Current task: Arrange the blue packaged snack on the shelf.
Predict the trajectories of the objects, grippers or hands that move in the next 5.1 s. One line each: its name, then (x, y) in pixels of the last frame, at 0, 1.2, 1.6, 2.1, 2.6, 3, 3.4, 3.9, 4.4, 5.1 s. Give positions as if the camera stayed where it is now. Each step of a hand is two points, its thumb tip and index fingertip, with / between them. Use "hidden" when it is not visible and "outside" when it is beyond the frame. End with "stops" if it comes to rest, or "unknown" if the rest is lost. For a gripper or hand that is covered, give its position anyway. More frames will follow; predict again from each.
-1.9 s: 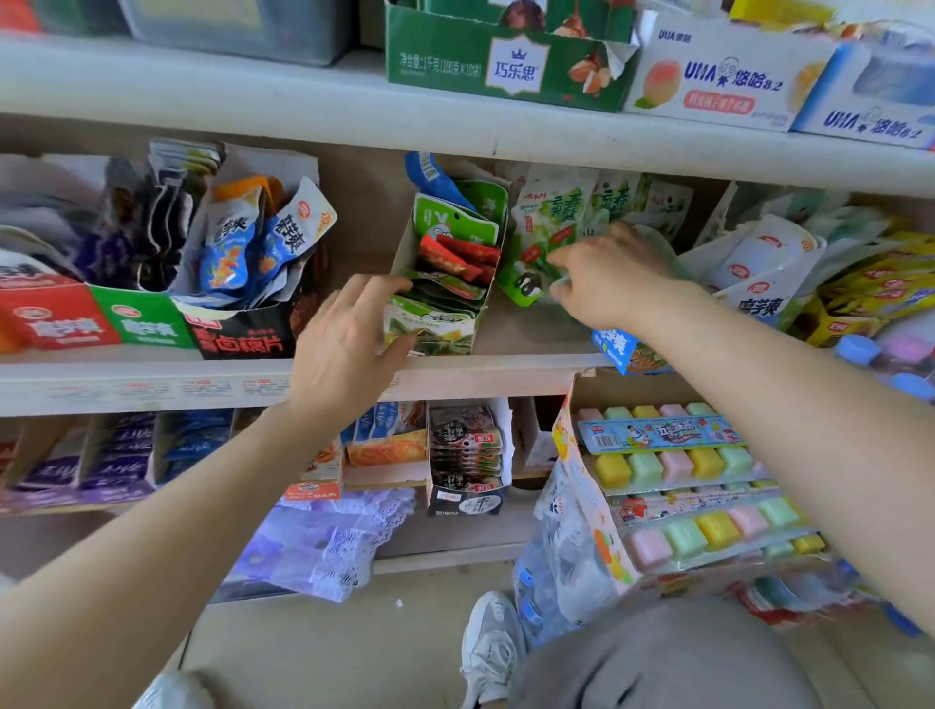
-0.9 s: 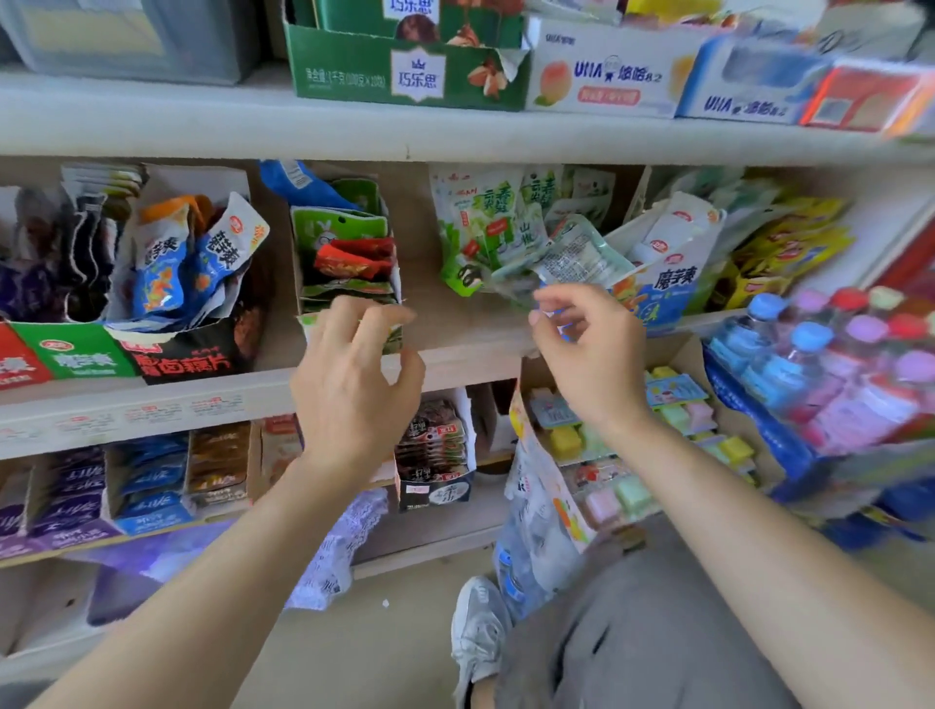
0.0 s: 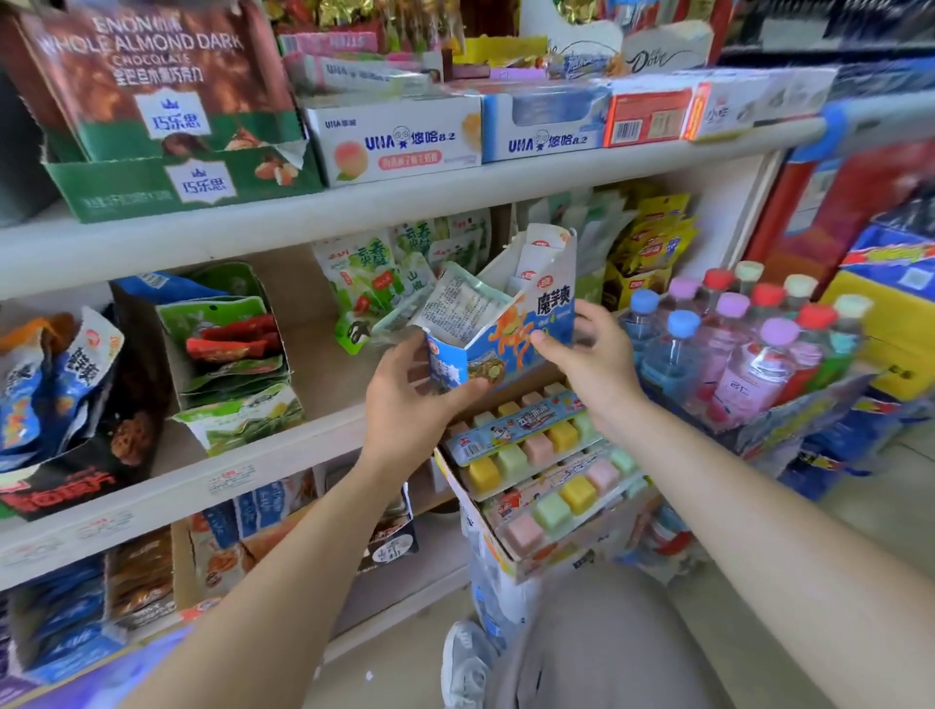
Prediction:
blue snack display box: (504, 322) outside outside outside outside outside outside (19, 437) (18, 430) (53, 409)
green snack pouch with red corner: (457, 307) outside outside outside outside outside outside outside outside outside
black snack display box: (73, 446) (73, 446) (48, 462) (83, 441) (101, 438) (103, 434) (170, 412) (149, 420) stops
blue and white snack packet: (20, 392) (20, 392) (20, 392) (41, 389) (73, 392) (77, 373) (174, 335) (166, 358) stops
blue and white snack packet: (82, 368) (82, 368) (82, 368) (113, 365) (146, 371) (178, 370) (257, 346) (235, 349) stops
left hand: (485, 380)/(435, 339) outside outside outside outside outside outside (77, 469)/outside outside outside
right hand: (530, 333)/(562, 302) (37, 569)/(28, 509) (20, 529)/outside (83, 454)/(71, 437) (117, 455)/(111, 443) (85, 475)/(36, 448) (170, 422)/(133, 398) (132, 493)/(106, 452) (52, 502)/(70, 497) (76, 494)/(61, 456)

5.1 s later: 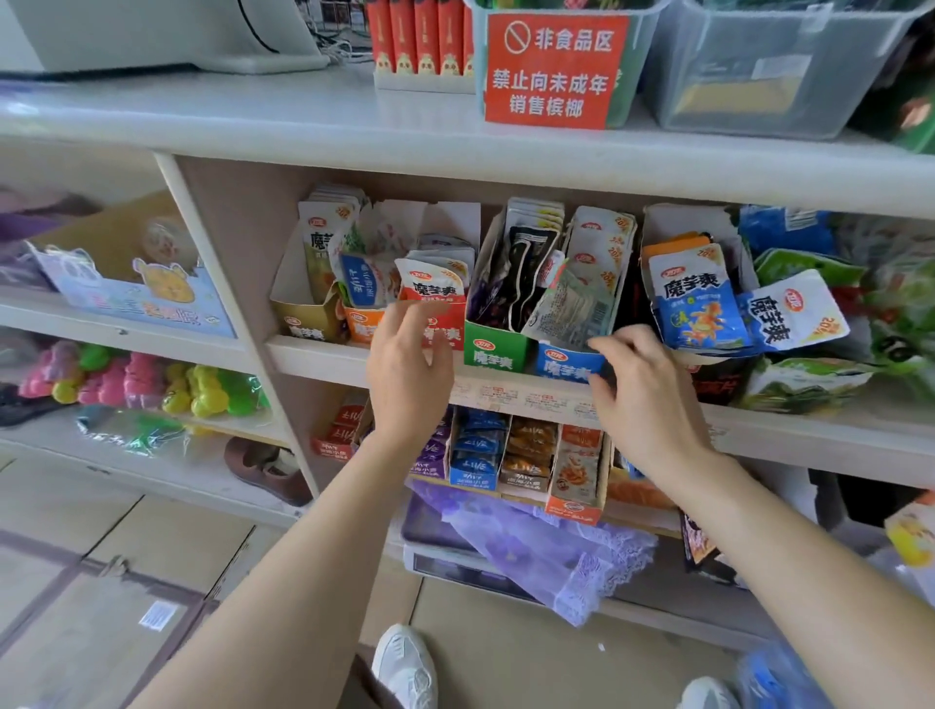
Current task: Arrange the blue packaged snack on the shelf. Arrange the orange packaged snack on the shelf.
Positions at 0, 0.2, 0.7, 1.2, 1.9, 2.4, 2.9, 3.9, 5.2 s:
green snack pouch with red corner: (565, 307) (565, 307) (565, 307) (565, 307) (626, 346) (549, 312) (648, 352) outside hidden
left hand: (433, 333)/(441, 307) (446, 355)/(434, 296) (415, 337)/(410, 321) (494, 370)/(493, 331) (607, 384)/(601, 310) (508, 325)/(526, 324) (614, 330)/(617, 353) (757, 350)/(754, 340) outside/(934, 336)
right hand: (596, 376)/(595, 341) (530, 410)/(534, 343) (509, 385)/(517, 319) (572, 420)/(553, 368) (691, 379)/(714, 333) (608, 397)/(643, 324) (707, 398)/(700, 369) outside outside

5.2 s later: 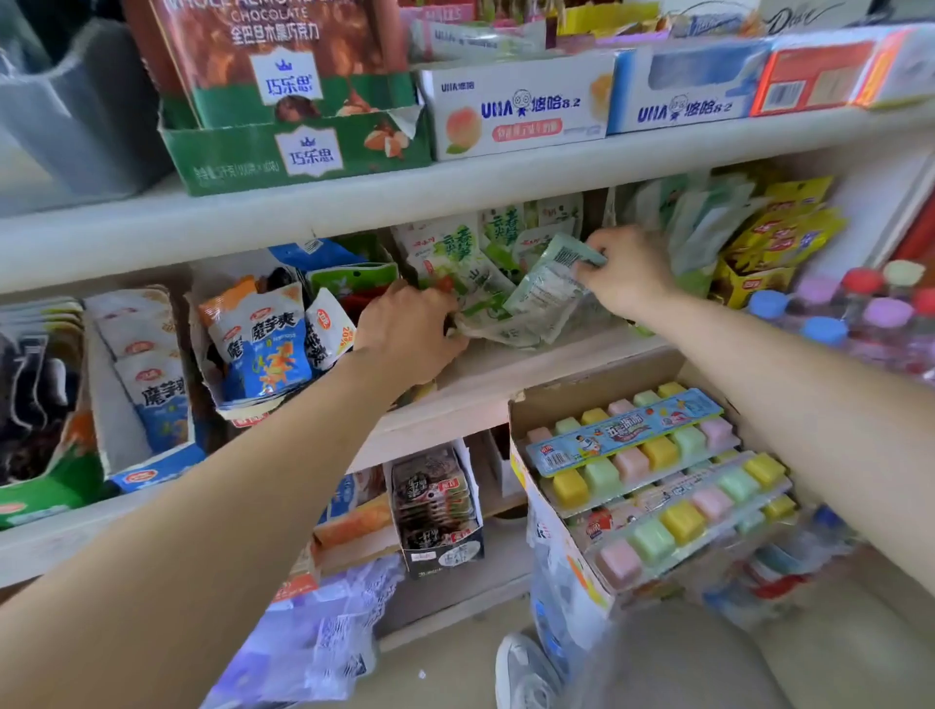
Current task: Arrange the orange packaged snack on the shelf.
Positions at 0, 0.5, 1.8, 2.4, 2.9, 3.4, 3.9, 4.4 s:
pale green clear snack pouch: (549, 281) (512, 304) (548, 287) stops
bunch of red snack packets: (371, 304) (371, 304) (394, 279) (469, 287) (397, 331) (219, 405) (41, 490) outside
left hand: (468, 328)/(458, 304) (511, 347)/(500, 320) (309, 396)/(298, 359) (324, 412)/(296, 350) (350, 401)/(335, 360) (196, 422)/(176, 408) (1, 500)/outside outside
right hand: (579, 262)/(585, 271) (526, 321)/(512, 270) (421, 266)/(423, 272) (513, 301)/(515, 300) (461, 357)/(458, 354) (276, 439)/(305, 375) (39, 504)/(37, 457) outside

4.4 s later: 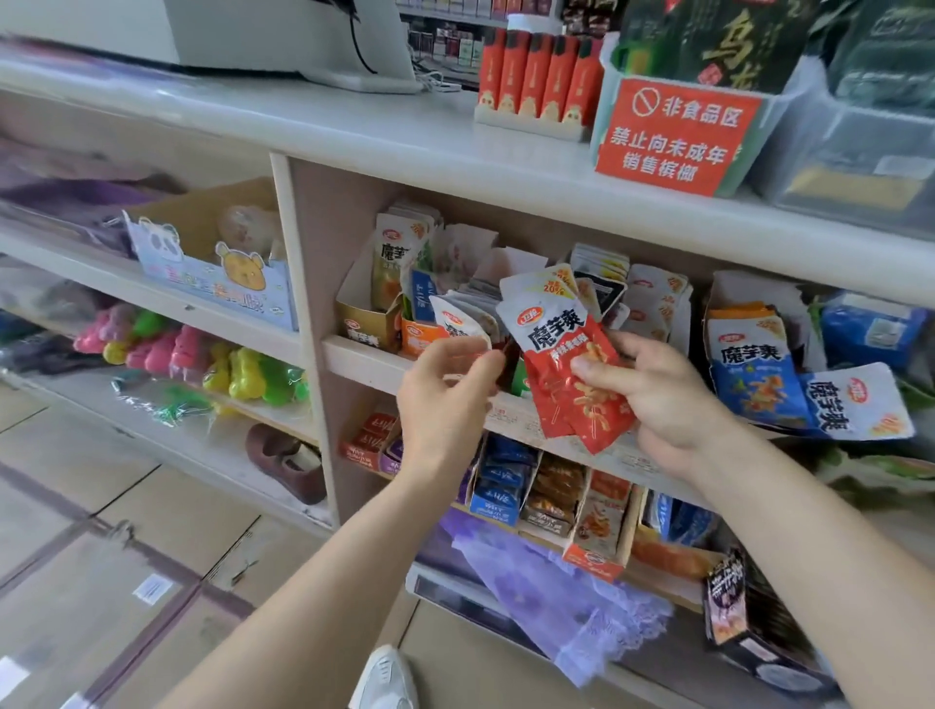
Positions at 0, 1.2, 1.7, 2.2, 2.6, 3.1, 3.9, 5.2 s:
bunch of red snack packets: (564, 358) (453, 287) (454, 274) (480, 291) (490, 303) stops
blue and white snack packet: (755, 373) (755, 373) (755, 373) (755, 373) (755, 373) (755, 373) (755, 373) (634, 314)
blue and white snack packet: (850, 403) (850, 403) (850, 403) (850, 403) (850, 403) (850, 403) (854, 401) (820, 422)
left hand: (499, 351)/(491, 341) (442, 289)/(428, 279) (444, 281)/(429, 265) (469, 311)/(429, 262) (456, 310)/(452, 276) (545, 355)/(544, 328) (759, 434)/(750, 379) (635, 311)/(618, 338)
right hand: (570, 365)/(569, 338) (489, 335)/(494, 301) (504, 333)/(513, 285) (504, 348)/(517, 273) (512, 362)/(510, 309) (671, 407)/(669, 376) (858, 416)/(924, 386) (917, 425)/(921, 423)

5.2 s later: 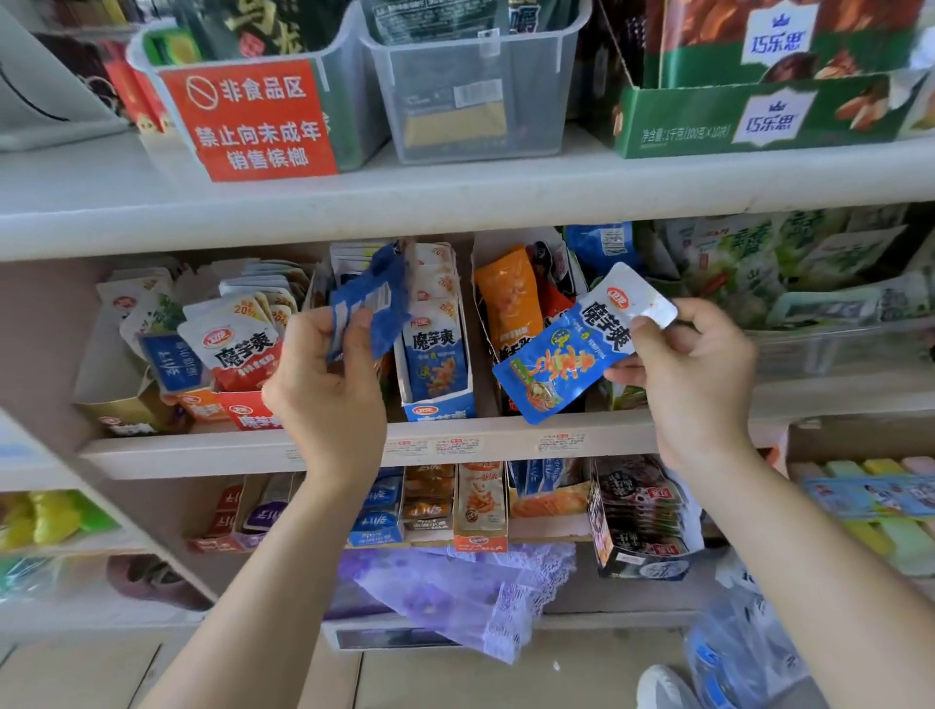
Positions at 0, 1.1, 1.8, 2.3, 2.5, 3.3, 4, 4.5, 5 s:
blue and white snack packet: (368, 307) (436, 341) stops
blue and white snack packet: (581, 344) (560, 350) hidden hidden hidden hidden hidden hidden hidden
red and white snack packet: hidden hidden hidden (572, 322) (582, 327) (555, 324) (616, 297) stops
left hand: (349, 308)/(347, 341) (459, 383)/(446, 374) (457, 424)/(447, 385) (522, 377)/(520, 332) (570, 398)/(566, 346) (507, 375)/(488, 361) (504, 347)/(524, 330) (498, 341)/(540, 314) (516, 332)/(529, 322)
right hand: (643, 319)/(641, 317) (618, 329)/(617, 324) (496, 289)/(493, 240) (584, 365)/(587, 322) (598, 360)/(599, 316) (535, 341)/(566, 264) (648, 309)/(645, 291) (646, 317)/(648, 295) (654, 318)/(649, 305)

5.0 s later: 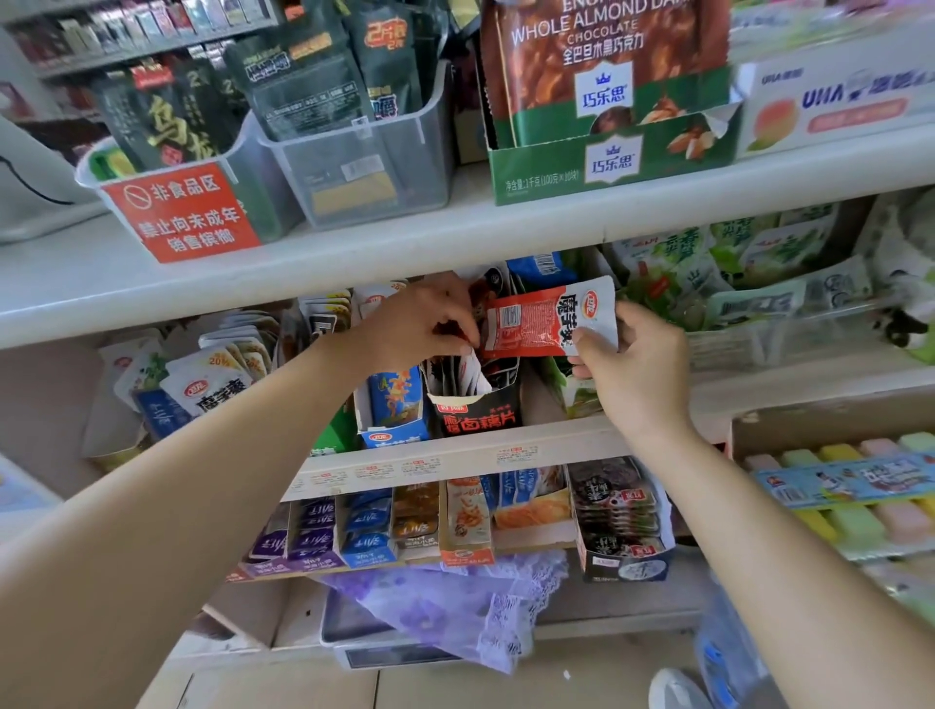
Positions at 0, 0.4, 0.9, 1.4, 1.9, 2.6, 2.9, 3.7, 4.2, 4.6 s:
red and white snack packet: (549, 320) (576, 298) (589, 293) (485, 342) (346, 392) (221, 377) (217, 381) hidden hidden hidden
pair of red snack packets: (467, 365) (482, 334) (479, 322) (328, 444) (89, 463) (9, 474) (4, 474) (87, 427) (174, 376) (161, 379)
left hand: (467, 355)/(477, 345) (464, 301)/(466, 295) (439, 304)/(435, 302) (310, 418)/(302, 408) (90, 455)/(81, 463) (55, 445)/(48, 448) (65, 447)/(60, 449) (120, 416)/(115, 421) (226, 438)/(203, 410) (253, 425)/(245, 402)
right hand: (583, 332)/(578, 320) (608, 317)/(608, 306) (611, 309)/(617, 300) (527, 352)/(525, 327) (387, 392)/(377, 374) (238, 352)/(238, 364) (230, 353)/(228, 362) (169, 411)/(165, 355) (210, 355)/(218, 323) (206, 365)/(215, 342)

